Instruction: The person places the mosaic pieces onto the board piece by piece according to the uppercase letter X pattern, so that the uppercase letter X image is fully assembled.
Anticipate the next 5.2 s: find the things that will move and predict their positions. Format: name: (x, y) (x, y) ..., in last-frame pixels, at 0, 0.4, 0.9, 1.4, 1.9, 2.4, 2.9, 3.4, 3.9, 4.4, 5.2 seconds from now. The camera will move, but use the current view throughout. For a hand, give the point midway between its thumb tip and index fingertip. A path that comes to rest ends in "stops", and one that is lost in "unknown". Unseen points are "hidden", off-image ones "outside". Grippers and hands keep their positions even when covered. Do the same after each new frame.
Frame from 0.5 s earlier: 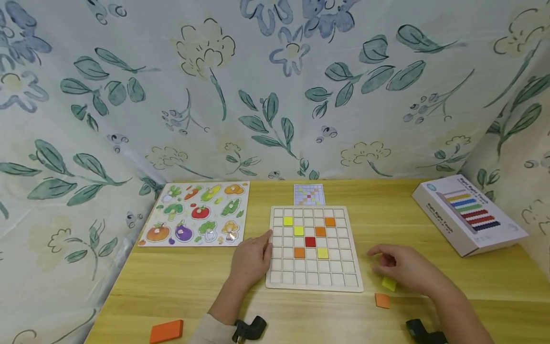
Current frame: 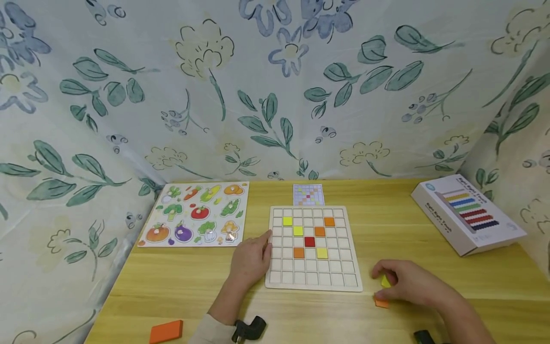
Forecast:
orange square mosaic tile: (382, 302) (378, 282) (378, 276) (366, 269) (331, 265) (299, 267) (288, 264) stops
right hand: (379, 288) (378, 276) (382, 281) (372, 275) (338, 271) (306, 271) (294, 267) (298, 265) (320, 260) (352, 261) (398, 280)

